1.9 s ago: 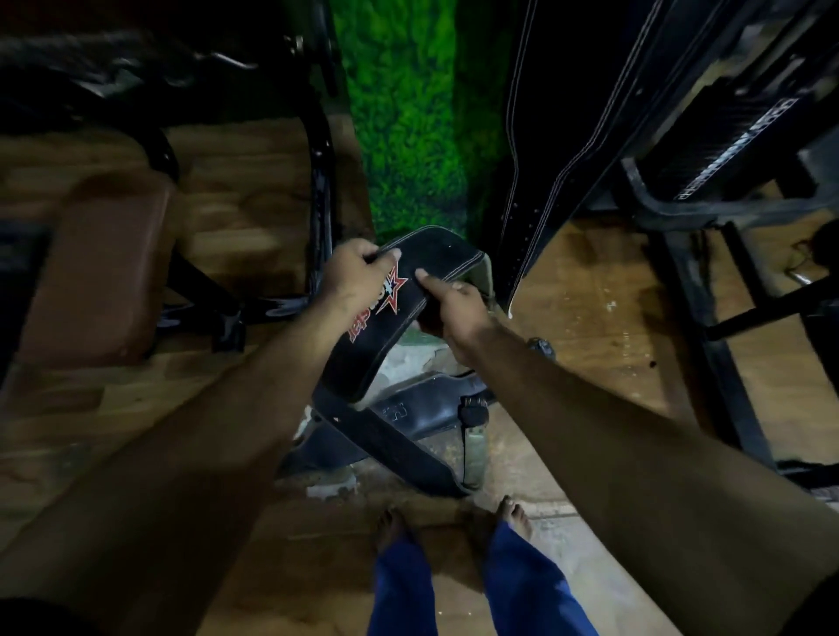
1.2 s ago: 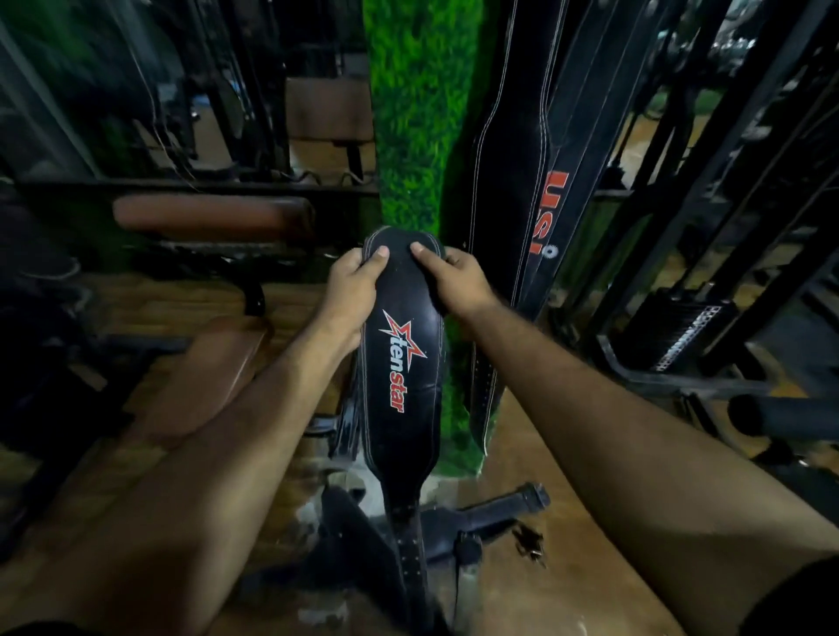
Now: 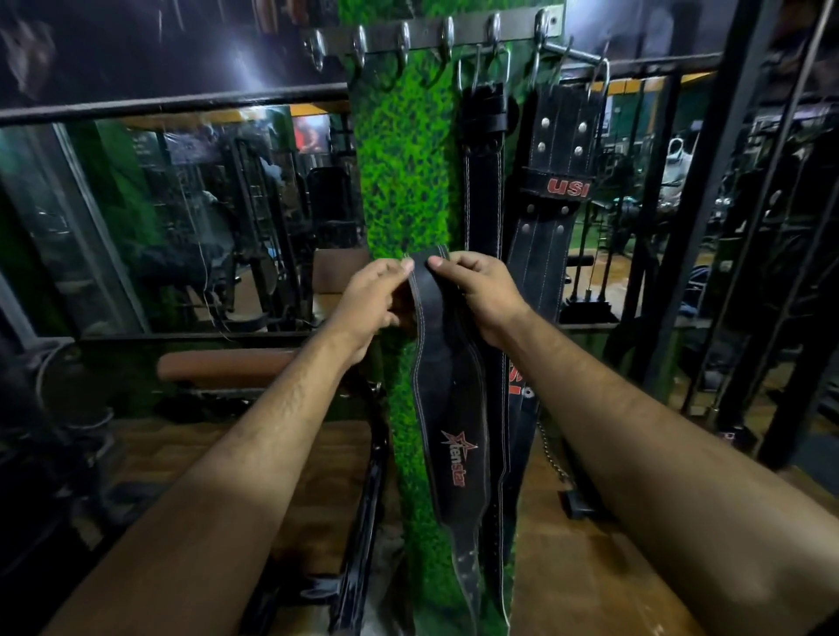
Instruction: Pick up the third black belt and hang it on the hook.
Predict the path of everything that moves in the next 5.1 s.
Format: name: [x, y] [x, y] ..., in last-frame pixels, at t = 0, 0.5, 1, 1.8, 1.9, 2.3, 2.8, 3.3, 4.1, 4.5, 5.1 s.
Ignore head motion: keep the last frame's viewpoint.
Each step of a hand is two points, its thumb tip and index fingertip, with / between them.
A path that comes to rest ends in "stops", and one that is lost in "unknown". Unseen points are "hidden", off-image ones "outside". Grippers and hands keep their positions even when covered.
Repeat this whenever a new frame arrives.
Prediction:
black Tenstar weightlifting belt: [451, 407] [443, 427] [428, 408] [470, 363] [464, 371] [455, 377] [454, 386] [444, 378] [456, 355] [447, 381] [430, 392]
left hand: [412, 259]/[422, 271] [427, 271]/[426, 281] [423, 249]/[420, 268] [460, 304]/[445, 326] [456, 323]/[440, 346] [451, 196]/[437, 229] [450, 341]/[428, 355] [445, 265]/[430, 288] [434, 187]/[445, 192] [427, 192]/[432, 195] [409, 204]/[416, 213]
right hand: [430, 265]/[438, 281] [440, 245]/[435, 264] [432, 228]/[436, 248] [472, 139]/[485, 179] [472, 152]/[487, 191] [462, 170]/[482, 204] [459, 170]/[477, 211] [447, 157]/[467, 193] [440, 164]/[468, 197] [427, 286]/[444, 298] [408, 327]/[426, 335]

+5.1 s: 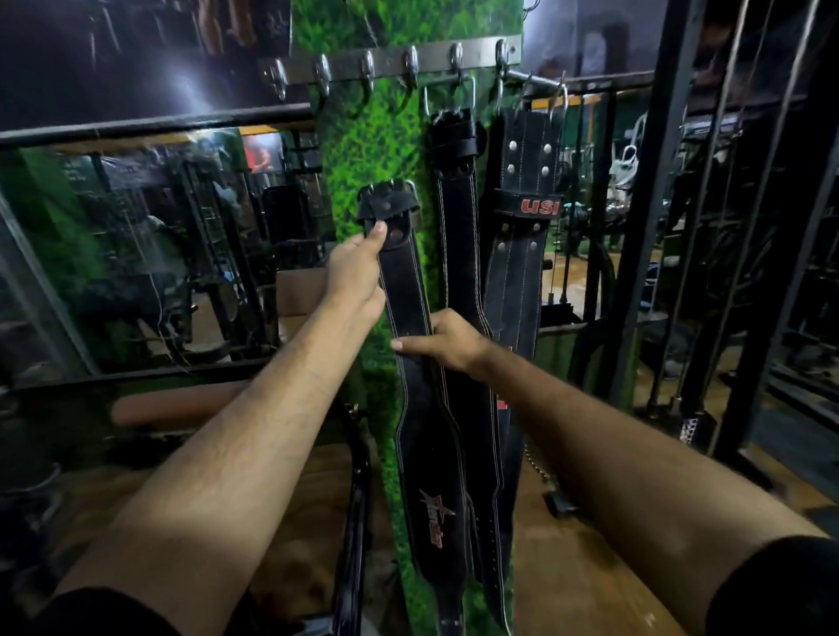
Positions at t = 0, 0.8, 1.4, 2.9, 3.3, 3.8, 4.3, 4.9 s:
black Tenstar weightlifting belt: [425, 420] [411, 410] [414, 401] [441, 346] [437, 335] [425, 338] [433, 351] [433, 380]
left hand: [388, 229]/[396, 238] [372, 233]/[361, 225] [388, 227]/[380, 204] [395, 97]/[408, 113] [398, 75]/[397, 100] [405, 157]/[414, 165] [424, 282]/[420, 288] [427, 398]/[425, 389]
right hand: [396, 354]/[414, 361] [425, 200]/[416, 223] [399, 185]/[421, 204] [419, 99]/[423, 114] [424, 82]/[431, 103] [422, 192]/[419, 195] [426, 293]/[452, 305] [433, 404]/[434, 401]

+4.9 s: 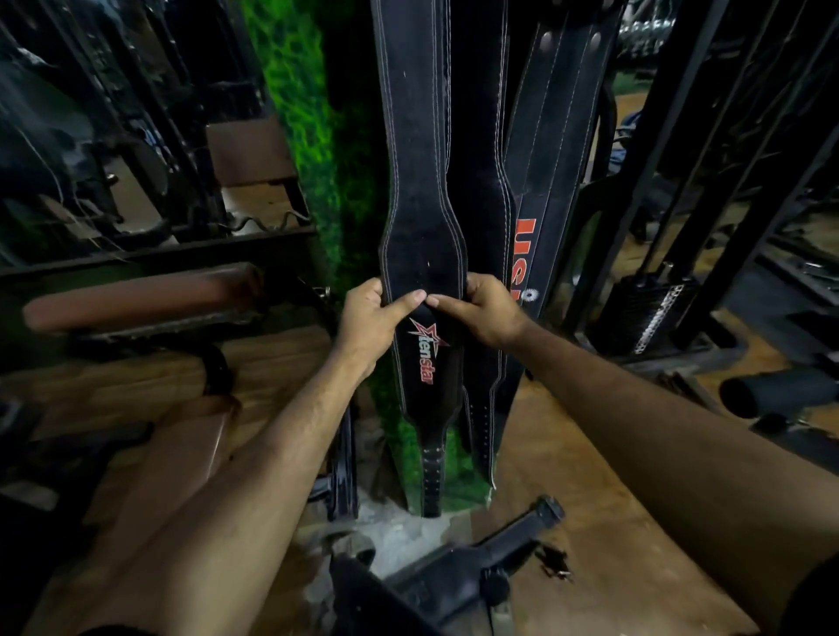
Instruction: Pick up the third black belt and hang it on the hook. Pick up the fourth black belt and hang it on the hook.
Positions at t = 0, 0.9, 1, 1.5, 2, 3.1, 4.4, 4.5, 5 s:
black Tenstar weightlifting belt: [423, 269] [426, 359] [427, 370] [424, 315] stops
black Iron Blast weightlifting belt: [527, 555] [527, 555] [527, 555] [527, 555] [527, 555] [512, 560] [486, 542] [485, 537] [498, 528]
dark USI Universal weightlifting belt: [439, 581] [439, 581] [439, 581] [439, 581] [439, 581] [437, 574] [432, 621] stops
left hand: [419, 297]/[416, 286] [436, 432]/[410, 452] [437, 439]/[409, 455] [446, 526]/[444, 541] outside [502, 552]/[503, 548] [511, 474]/[509, 462] [506, 464]/[503, 453] [472, 431]/[482, 435]
right hand: [428, 304]/[428, 299] [432, 433]/[457, 449] [434, 438]/[459, 454] [457, 530]/[462, 536] [503, 621]/[502, 629] [518, 554]/[517, 555] [528, 480]/[519, 490] [522, 469]/[516, 484] [504, 458]/[532, 471]

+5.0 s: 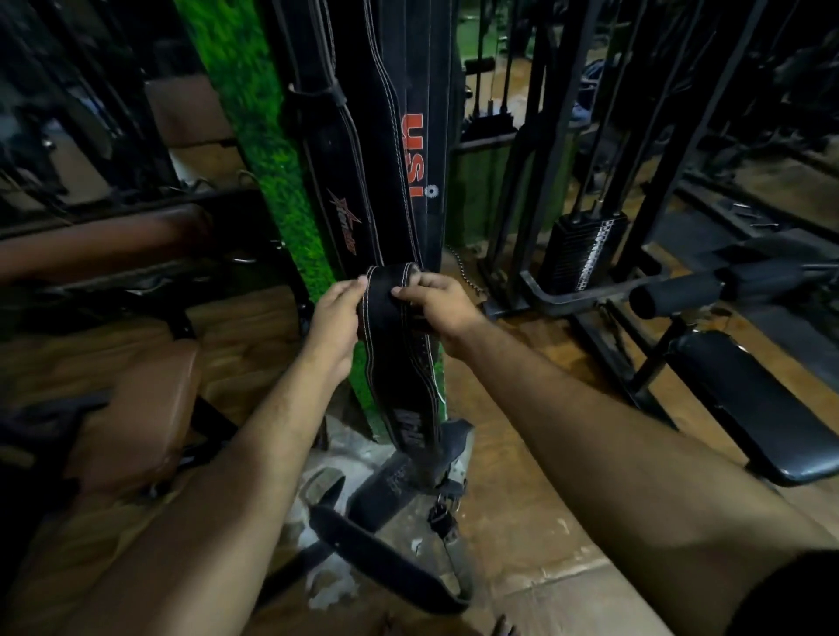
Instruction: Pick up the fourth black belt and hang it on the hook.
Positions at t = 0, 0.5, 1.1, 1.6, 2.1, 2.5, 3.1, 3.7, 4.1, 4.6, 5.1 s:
black Iron Blast weightlifting belt: [397, 361] [358, 345] [263, 264] [299, 163] [309, 190] [325, 168] [295, 215] [249, 196] [250, 172] [242, 165] [250, 195]
left hand: [368, 280]/[377, 284] [306, 207]/[309, 208] outside/[170, 5] [235, 17]/[241, 46] [269, 40]/[261, 54] outside/[256, 11] [264, 103]/[255, 115] outside outside outside outside
right hand: [395, 300]/[411, 300] [325, 196]/[334, 223] outside outside outside outside outside [189, 120]/[195, 127] [135, 49]/[161, 65] [248, 205]/[264, 198] outside

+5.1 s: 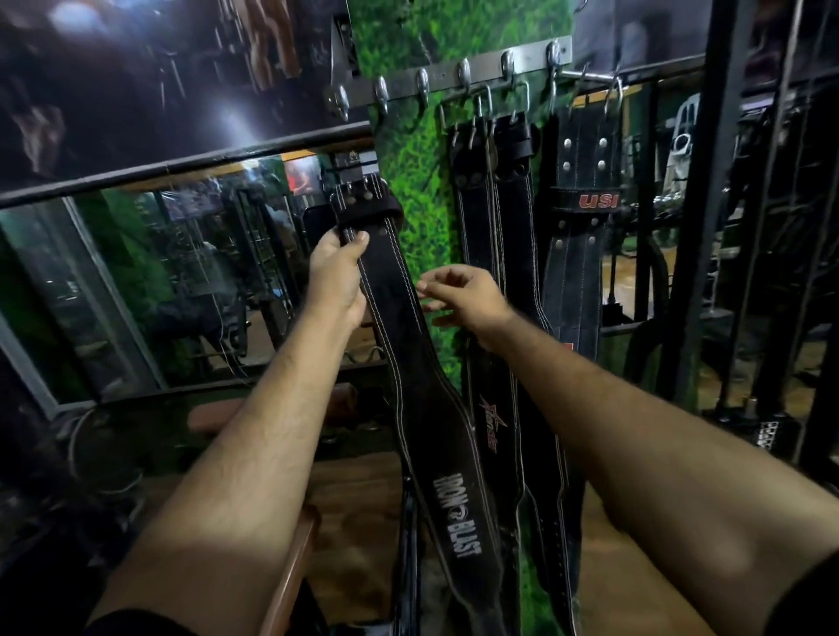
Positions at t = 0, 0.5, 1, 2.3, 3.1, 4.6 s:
black Iron Blast weightlifting belt: [427, 407] [419, 446] [461, 440] [436, 340] [468, 369] [483, 481]
left hand: [370, 241]/[371, 225] [410, 278]/[412, 252] [417, 279]/[408, 244] [404, 138]/[415, 150] [450, 309]/[444, 307] [482, 578]/[475, 568]
right hand: [419, 288]/[420, 284] [437, 229]/[446, 256] [434, 252]/[449, 244] [443, 137]/[446, 143] [450, 304]/[470, 324] [481, 568]/[499, 584]

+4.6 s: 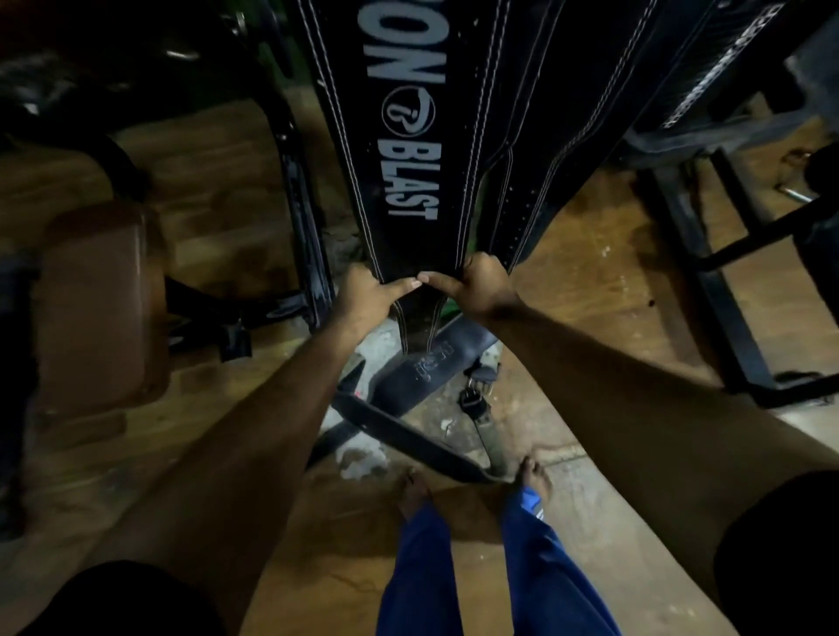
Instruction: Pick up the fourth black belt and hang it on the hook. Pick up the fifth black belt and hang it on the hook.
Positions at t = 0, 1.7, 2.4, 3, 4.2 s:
black Iron Blast weightlifting belt: [409, 131] hidden [409, 222] stops
plain black belt with olive lining: [406, 443] [443, 434] [516, 413] outside hidden
left hand: [420, 283]/[406, 269] [495, 456]/[494, 457] [507, 371]/[510, 371] [633, 332]/[653, 349] unknown
right hand: [418, 274]/[439, 280] [513, 462]/[511, 464] [527, 381]/[540, 393] [665, 332]/[720, 350] unknown

